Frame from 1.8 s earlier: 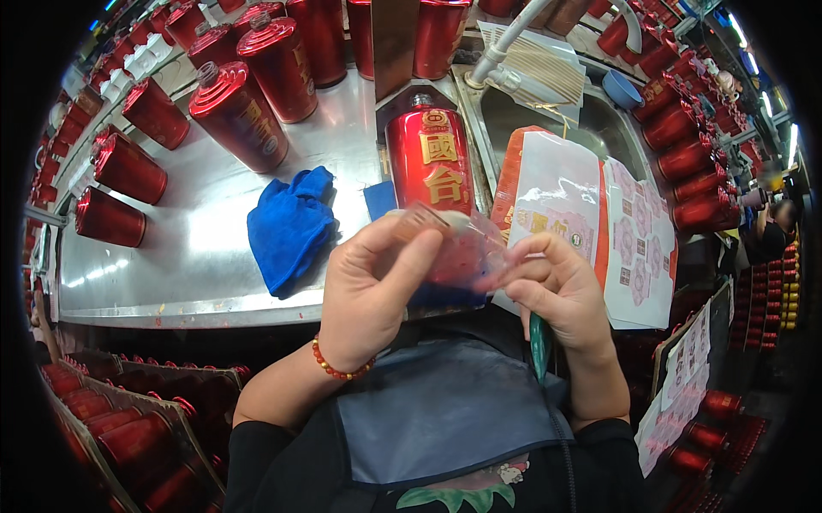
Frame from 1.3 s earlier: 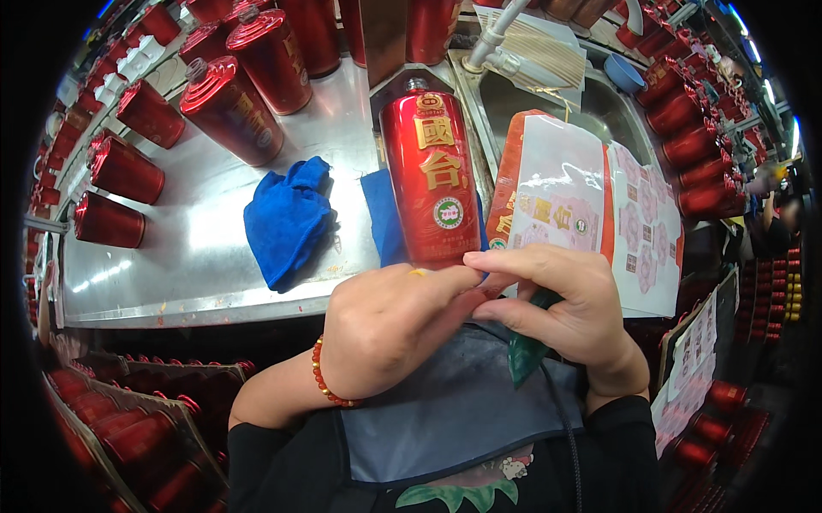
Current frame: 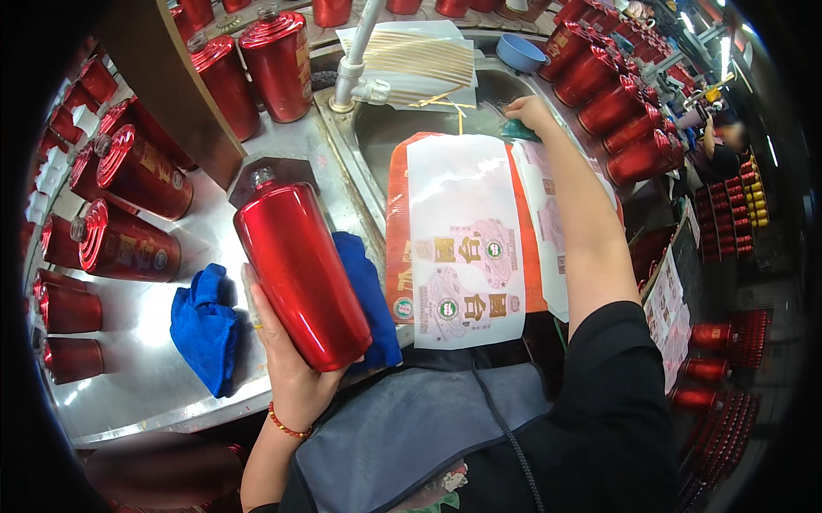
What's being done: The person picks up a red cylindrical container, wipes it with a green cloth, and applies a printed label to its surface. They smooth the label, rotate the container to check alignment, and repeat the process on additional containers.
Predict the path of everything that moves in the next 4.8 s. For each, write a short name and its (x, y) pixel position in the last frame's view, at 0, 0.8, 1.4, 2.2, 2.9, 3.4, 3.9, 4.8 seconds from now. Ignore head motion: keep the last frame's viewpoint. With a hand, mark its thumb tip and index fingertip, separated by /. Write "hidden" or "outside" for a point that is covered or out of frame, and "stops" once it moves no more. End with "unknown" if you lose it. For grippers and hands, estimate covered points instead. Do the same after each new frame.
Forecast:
red bottle with gold lettering: (301, 269) (296, 278) (271, 305) (271, 305) (271, 305) (271, 305) (271, 305) (288, 289)
green squeegee: (518, 130) (446, 330) (411, 355) (426, 391) (412, 372) (424, 370) (400, 341) (414, 339)
translucent pink decal with gold seal: (495, 110) (365, 314) (332, 332) (319, 354) (299, 333) (309, 336) (307, 294) (309, 259)
left hand: (357, 347)/(253, 282) (371, 359)/(249, 269) (335, 343)/(314, 324) (335, 357)/(300, 328) (299, 327)/(288, 306) (311, 333)/(300, 314) (303, 285)/(288, 266) (332, 320)/(266, 260)
right hand: (503, 114)/(503, 109) (396, 268)/(350, 271) (336, 305)/(306, 299) (345, 347)/(315, 337) (328, 344)/(332, 322) (344, 352)/(347, 327) (333, 302)/(351, 283) (336, 310)/(328, 236)

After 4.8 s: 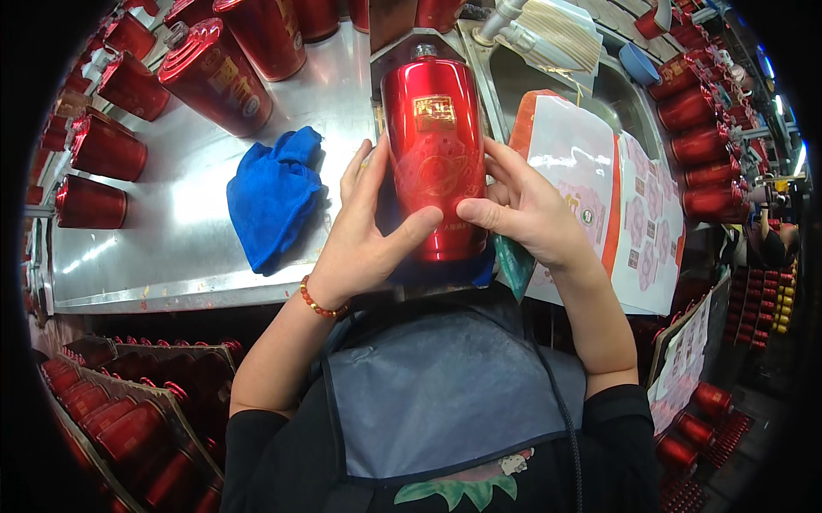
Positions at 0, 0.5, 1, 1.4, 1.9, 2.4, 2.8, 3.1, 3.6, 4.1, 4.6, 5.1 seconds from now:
green squeegee: (514, 265) (526, 242) (523, 246) (514, 255) (522, 257) (518, 268) (518, 257) (518, 256) (518, 252) (517, 253) (515, 238) (445, 145)
translucent pink decal with gold seal: (437, 151) (440, 156) (443, 167) (440, 170) (438, 161) (439, 160) (437, 161) (437, 161) (436, 160) (437, 161) (439, 171) (436, 171)
left hand: (434, 220)/(380, 141) (394, 165)/(396, 131) (405, 163)/(375, 115) (435, 118)/(422, 96) (399, 165)/(391, 128) (415, 193)/(393, 143) (412, 168)/(401, 131) (411, 166)/(403, 133) (404, 171)/(396, 135) (406, 178)/(393, 138) (442, 234)/(385, 141) unknown
right hand: (457, 204)/(459, 140) (482, 184)/(464, 149) (474, 189)/(452, 153) (461, 198)/(445, 149) (472, 201)/(459, 154) (462, 218)/(459, 154) (470, 197)/(457, 152) (469, 200)/(458, 154) (471, 192)/(458, 153) (468, 192)/(455, 150) (485, 169)/(468, 145) (448, 158)/(432, 129)

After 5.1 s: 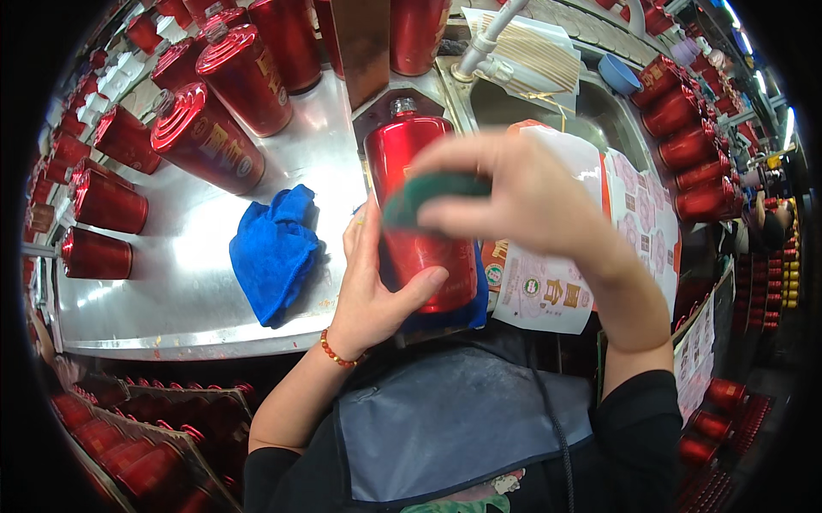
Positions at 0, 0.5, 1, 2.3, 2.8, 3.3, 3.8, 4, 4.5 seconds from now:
red bottle with gold lettering: (420, 204) (418, 204) (414, 203) (443, 196) (429, 199) (423, 201) (430, 203) (436, 197) (434, 208)
green squeegee: (430, 199) (493, 142) (498, 212) (427, 317) (482, 221) (466, 340) (487, 225) (447, 285) (425, 291)
translucent pink decal with gold seal: (427, 217) (424, 218) (420, 213) (458, 208) (434, 206) (425, 207) (450, 206) (459, 207) (453, 218)
right hand: (434, 212)/(417, 184) (487, 149)/(487, 125) (500, 220)/(490, 190) (462, 320)/(428, 295) (499, 224)/(473, 203) (487, 336)/(466, 328) (490, 244)/(475, 218) (455, 294)/(438, 276) (459, 275)/(433, 256)

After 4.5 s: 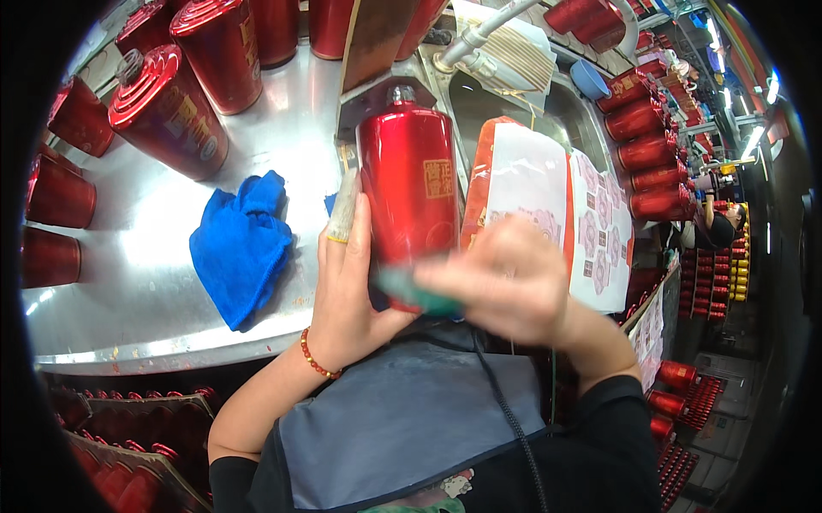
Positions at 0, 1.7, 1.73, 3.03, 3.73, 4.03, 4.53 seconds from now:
red bottle with gold lettering: (410, 199) (386, 199) (385, 197) (414, 194) stops
green squeegee: (417, 290) (572, 139) (574, 140) (608, 232) (572, 322) (548, 337) (507, 317)
thin gold decal strip: hidden hidden hidden (535, 199) (493, 284) (471, 309) (433, 285)
left hand: (420, 290)/(364, 188) (419, 291)/(398, 190) (417, 295)/(377, 190) (481, 277)/(493, 197) (495, 309)/(486, 262) (444, 315)/(439, 306) (398, 291)/(388, 298)
right hand: (449, 272)/(429, 254) (571, 110)/(556, 114) (566, 106)/(553, 117) (561, 184)/(543, 162) (509, 307)/(460, 250) (483, 321)/(442, 262) (455, 281)/(467, 280)

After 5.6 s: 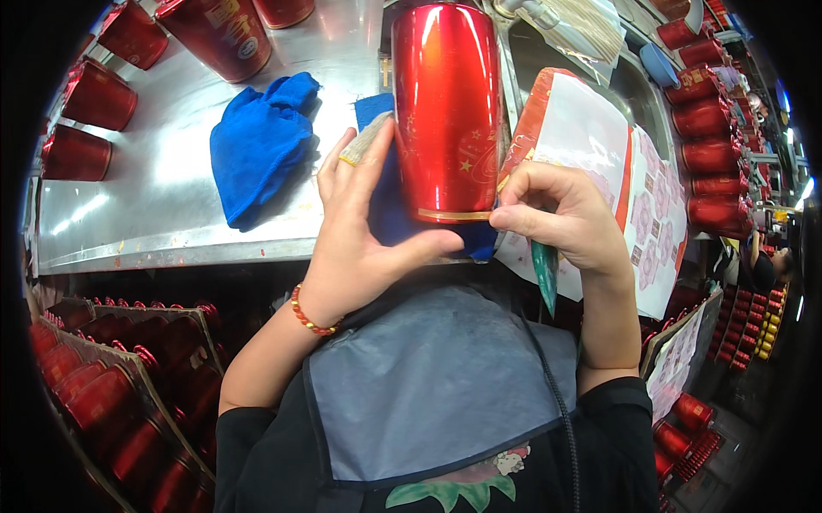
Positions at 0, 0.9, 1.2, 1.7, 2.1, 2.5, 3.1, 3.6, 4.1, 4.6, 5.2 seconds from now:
left hand: (445, 233)/(393, 122) (429, 214)/(392, 130) (414, 224)/(391, 154) (419, 265)/(438, 246) (424, 241)/(412, 176) (448, 210)/(425, 110) (414, 248)/(410, 199) (458, 238)/(460, 170) (446, 227)/(407, 108) (407, 241)/(389, 174) (452, 241)/(482, 215)
right hand: (491, 221)/(508, 217) (486, 217)/(502, 216) (485, 217)/(499, 215) (485, 214)/(503, 218) (481, 214)/(501, 215) (482, 215)/(498, 220) (481, 219)/(496, 223) (479, 217)/(492, 225) (493, 221)/(507, 227) (483, 219)/(500, 223) (477, 217)/(493, 224)

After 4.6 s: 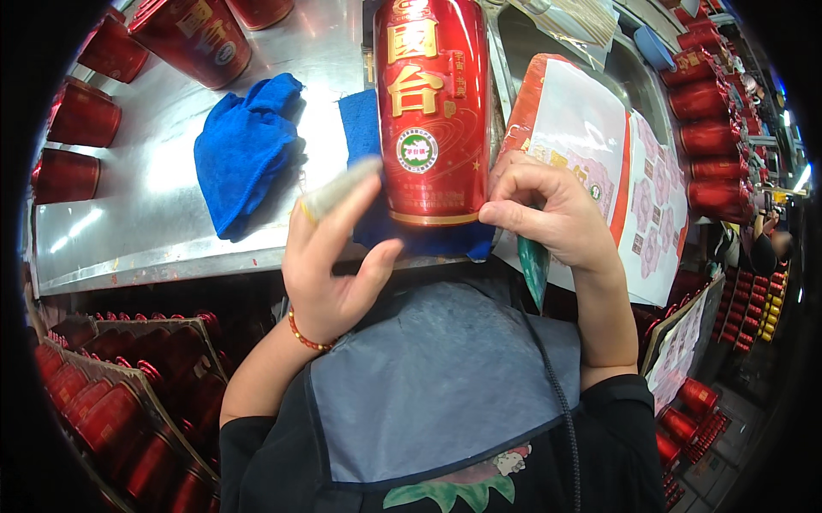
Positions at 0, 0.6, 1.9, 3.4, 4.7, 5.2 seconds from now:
green squeegee: (534, 269) (528, 272) (529, 272) (528, 270) (518, 270) (517, 268)
thin gold decal strip: (437, 219) hidden (456, 220) (430, 218) (442, 219) (442, 220)
left hand: (402, 243)/(378, 176) (448, 241)/(477, 214) (433, 214)/(388, 120) (423, 208)/(398, 121) (420, 214)/(368, 123) (423, 216)/(366, 126)
right hand: (479, 216)/(497, 219) (472, 215)/(490, 221) (475, 217)/(490, 222) (477, 213)/(494, 219) (466, 212)/(461, 143) (463, 215)/(459, 140)

